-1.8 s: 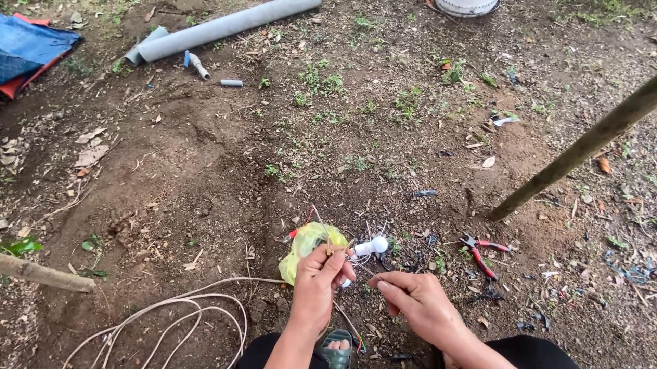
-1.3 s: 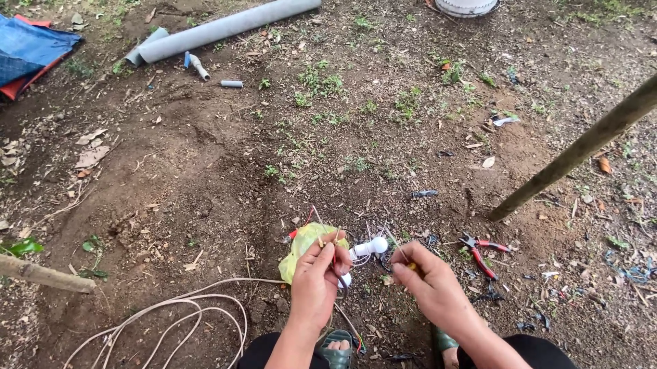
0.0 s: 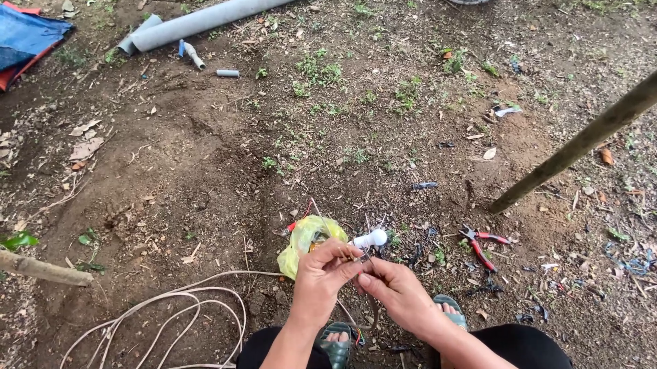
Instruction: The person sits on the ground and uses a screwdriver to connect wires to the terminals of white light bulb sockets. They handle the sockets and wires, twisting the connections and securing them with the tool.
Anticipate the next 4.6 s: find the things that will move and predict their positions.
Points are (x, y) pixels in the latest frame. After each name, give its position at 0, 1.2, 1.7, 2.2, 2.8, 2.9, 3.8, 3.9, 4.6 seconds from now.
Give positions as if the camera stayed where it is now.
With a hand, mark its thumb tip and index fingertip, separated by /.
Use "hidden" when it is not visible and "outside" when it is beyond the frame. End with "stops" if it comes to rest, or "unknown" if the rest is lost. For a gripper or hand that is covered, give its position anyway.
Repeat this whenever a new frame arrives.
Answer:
yellow-handled screwdriver: (376, 305) hidden hidden hidden (389, 288) (385, 292) (369, 280) (384, 271) (403, 250)
long beige electrical cable: (185, 293) hidden hidden (234, 260) (185, 287) (180, 291) (171, 293) stops
white connector body with terminals: hidden (315, 276) (316, 278) (321, 253) (365, 239) (362, 242) (357, 248) (362, 250) (370, 261)
left hand: (361, 264)/(361, 256) (315, 279)/(309, 276) (318, 283)/(312, 275) (321, 259)/(320, 248) (361, 252)/(372, 225) (359, 257)/(370, 226) (356, 256)/(362, 237) (359, 256)/(366, 239) (377, 272)/(385, 257)

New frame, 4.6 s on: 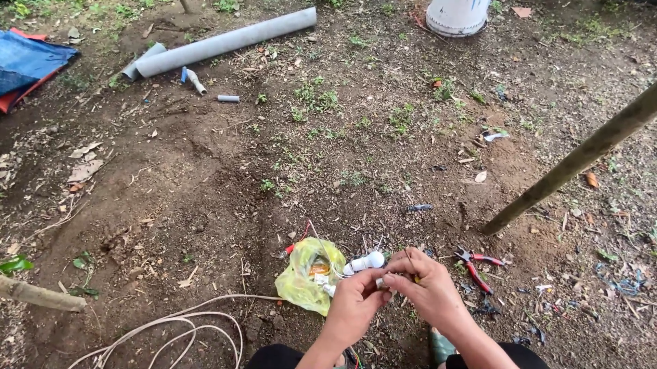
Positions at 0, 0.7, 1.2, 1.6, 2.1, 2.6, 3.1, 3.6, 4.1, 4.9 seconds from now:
yellow-handled screwdriver: (414, 272) (404, 279) (404, 278) (418, 279) (417, 277) (409, 279) (379, 297) (382, 297) (409, 274) (410, 275)
white connector body with terminals: (381, 283) (378, 286) (377, 285) (377, 284) (370, 273) (375, 285) (351, 260) (352, 263) (366, 274) (371, 278)
left hand: (388, 294)/(396, 279) (384, 296)/(391, 278) (384, 303)/(392, 296) (382, 293)/(385, 278) (371, 284)/(376, 267) (383, 298)/(388, 283) (355, 267)/(354, 251) (360, 272)/(357, 255) (375, 281)/(379, 271) (382, 287)/(379, 272)
right hand: (386, 281)/(387, 283) (383, 285)/(380, 281) (381, 288)/(377, 287) (390, 291)/(388, 290) (387, 280)/(392, 285) (384, 281)/(386, 282) (358, 297)/(363, 269) (357, 294)/(357, 279) (383, 276)/(371, 267) (380, 277)/(382, 279)

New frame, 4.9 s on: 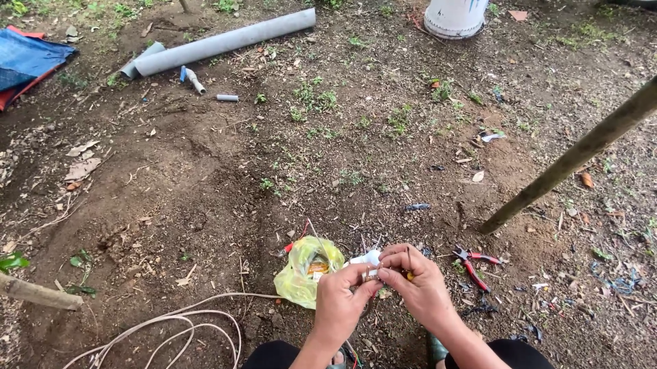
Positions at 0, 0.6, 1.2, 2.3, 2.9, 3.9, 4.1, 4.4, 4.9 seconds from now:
long beige electrical cable: (185, 318) (185, 318) (184, 320) (175, 285) (175, 285) (172, 295) (168, 291) (163, 301) (166, 291)
white connector body with terminals: (371, 274) (370, 274) (365, 277) (323, 265) (269, 272) (258, 286) (262, 277) (260, 275) (273, 285)
left hand: (381, 283)/(379, 268) (382, 282)/(381, 273) (377, 285)/(377, 277) (327, 278)/(324, 277) (276, 275)/(276, 271) (268, 290)/(266, 284) (268, 283)/(267, 277) (267, 282)/(265, 274) (279, 292)/(278, 284)
right hand: (380, 274)/(382, 275) (377, 276)/(379, 276) (376, 275)/(374, 276) (315, 276)/(316, 275) (331, 243)/(329, 245) unknown

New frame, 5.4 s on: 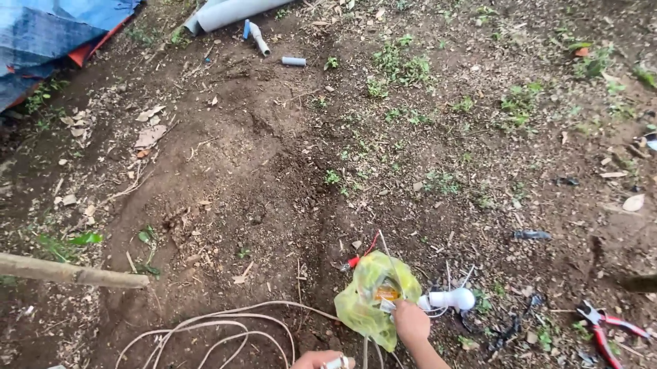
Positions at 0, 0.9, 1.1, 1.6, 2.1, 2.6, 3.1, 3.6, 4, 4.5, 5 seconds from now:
yellow-handled screwdriver: hidden hidden hidden outside (432, 366) hidden hidden hidden hidden hidden hidden
long beige electrical cable: (226, 322) (208, 361) outside outside outside (200, 344) (215, 324) (213, 318) (208, 323) (196, 359) outside
white connector body with terminals: (336, 363) (340, 328) (355, 336) (377, 361) (336, 353) (347, 347) (341, 356) (340, 355) (340, 345) (364, 326) (381, 353)
white connector cover: hidden hidden hidden hidden hidden hidden hidden (399, 300) (398, 296) (387, 336) (397, 364)
white light bulb with socket and wire: (397, 344) (395, 355) outside outside (390, 346) (399, 334) stops
left hand: outside/(351, 365) (351, 342)/(351, 331) (361, 345)/(366, 335) outside/(386, 358) (342, 365)/(347, 351) (353, 362)/(354, 348) (350, 364)/(351, 357) (349, 363)/(346, 354) (349, 356)/(348, 348) (372, 336)/(371, 325) (391, 366)/(397, 354)
right hand: (397, 308)/(400, 312) (396, 317)/(397, 321) (407, 336)/(408, 341) outside (408, 332)/(409, 334) (403, 320)/(406, 324) (405, 309)/(413, 312) (402, 312)/(411, 307) (402, 308)/(405, 309) (394, 356)/(402, 364) outside

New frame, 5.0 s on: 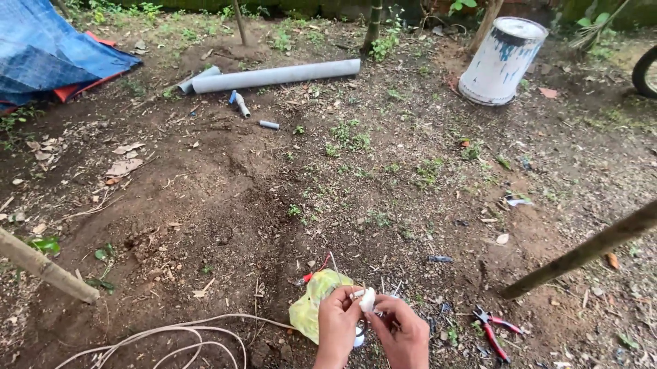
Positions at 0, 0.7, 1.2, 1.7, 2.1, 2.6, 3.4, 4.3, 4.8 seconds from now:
long beige electrical cable: (185, 329) (190, 332) (189, 333) (191, 332) (193, 331) (193, 330) (190, 335) (199, 333) (201, 333)
white connector body with terminals: (356, 294) (368, 304) (371, 309) (375, 314) (376, 310) (376, 309) (377, 315) (385, 334) (389, 340)
white connector cover: (368, 300) (375, 320) (374, 325) (373, 327) (371, 328) (372, 329) (380, 322) (387, 341) (391, 347)
left hand: (364, 302)/(367, 293) (371, 312)/(375, 300) (371, 305)/(380, 310) (369, 308)/(381, 311) (371, 305)/(383, 314) (372, 313)/(383, 310) (386, 338)/(385, 319) (385, 340)/(393, 324) (385, 342)/(396, 328)
right hand: (370, 318)/(375, 307) (379, 327)/(379, 319) (380, 331)/(374, 314) (380, 331)/(382, 322) (377, 336)/(377, 324) (376, 333)/(375, 324) (379, 330)/(381, 318) (381, 350)/(387, 326) (384, 357)/(392, 333)

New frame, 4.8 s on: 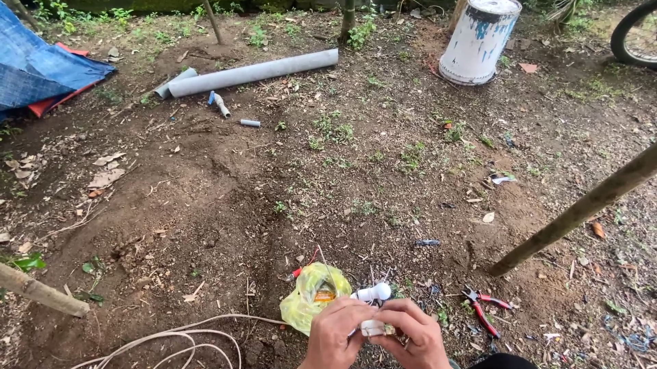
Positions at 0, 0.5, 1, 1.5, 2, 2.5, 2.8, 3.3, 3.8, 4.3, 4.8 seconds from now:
left hand: (368, 327)/(376, 312) (370, 324)/(376, 315) (377, 331)/(378, 317) (374, 329)/(377, 316) (382, 336)/(378, 327) (381, 332)/(376, 326) (384, 333)/(377, 330) (375, 330)/(372, 326) (377, 328)/(374, 327) (381, 336)/(379, 325) (377, 329)/(378, 328)
right hand: (369, 342)/(375, 317) (380, 329)/(386, 329) (374, 336)/(378, 318) (383, 335)/(384, 326) (381, 334)/(384, 328) (383, 327)/(386, 326) (379, 336)/(379, 328) (370, 341)/(373, 319) (373, 343)/(375, 322) (380, 338)/(385, 336) (371, 345)/(374, 328)

